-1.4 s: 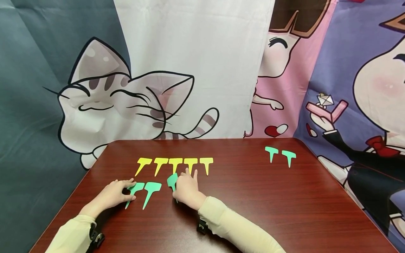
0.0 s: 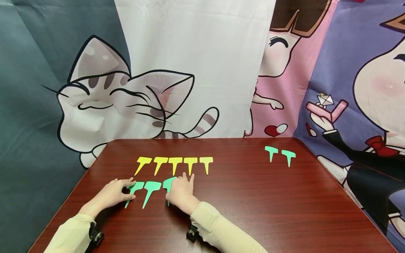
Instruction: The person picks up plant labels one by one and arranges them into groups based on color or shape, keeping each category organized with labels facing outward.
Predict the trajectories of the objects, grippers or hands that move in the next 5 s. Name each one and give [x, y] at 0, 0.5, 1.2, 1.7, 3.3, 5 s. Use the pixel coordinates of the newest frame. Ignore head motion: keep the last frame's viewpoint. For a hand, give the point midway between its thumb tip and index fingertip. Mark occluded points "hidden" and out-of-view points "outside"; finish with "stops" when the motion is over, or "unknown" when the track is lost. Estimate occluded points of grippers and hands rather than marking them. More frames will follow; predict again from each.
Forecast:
right hand: [169, 196] [170, 195] [171, 194] [177, 188] [229, 160] [271, 154]

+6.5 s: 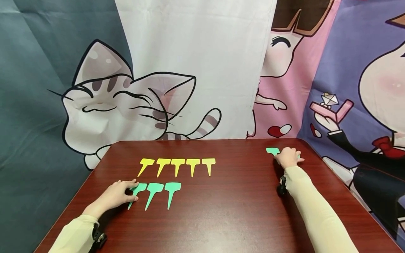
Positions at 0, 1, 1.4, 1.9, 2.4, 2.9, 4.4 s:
green T-shaped plant label: [273, 153] [275, 151] [276, 151] [277, 151] [271, 150] [258, 150] [215, 160]
right hand: [280, 158] [280, 158] [280, 158] [281, 158] [272, 159] [258, 157] [215, 169]

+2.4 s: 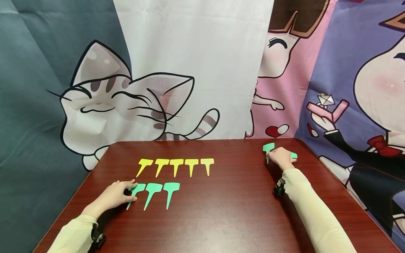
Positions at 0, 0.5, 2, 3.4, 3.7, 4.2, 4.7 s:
green T-shaped plant label: [268, 150] [256, 150] [214, 160] [192, 179] [193, 179] [192, 180] [192, 183]
right hand: [270, 158] [256, 157] [213, 169] [194, 189] [195, 189] [194, 191] [192, 194]

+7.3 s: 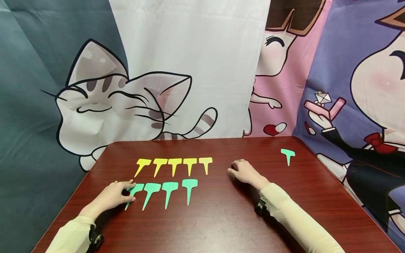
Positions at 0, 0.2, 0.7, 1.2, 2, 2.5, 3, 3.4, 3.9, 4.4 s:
right hand: [230, 168] [236, 166] [253, 161] [268, 159] [288, 158] [291, 161] [294, 160] [295, 161] [295, 162] [293, 164]

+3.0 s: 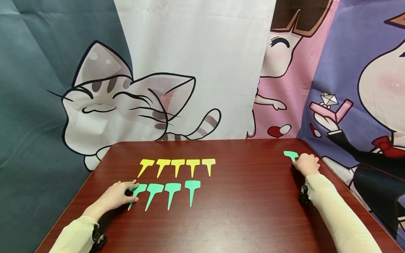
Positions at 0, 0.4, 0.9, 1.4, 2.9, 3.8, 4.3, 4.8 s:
green T-shaped plant label: [292, 156] [291, 155] [291, 155] [291, 154] [263, 155] [240, 163] [229, 168] [219, 173]
right hand: [299, 163] [300, 164] [300, 165] [297, 166] [269, 165] [246, 175] [236, 181] [225, 185]

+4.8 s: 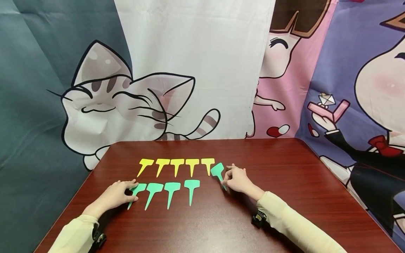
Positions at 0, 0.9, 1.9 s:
green T-shaped plant label: [218, 172] [210, 181] [210, 186]
right hand: [224, 184] [216, 196] [214, 197]

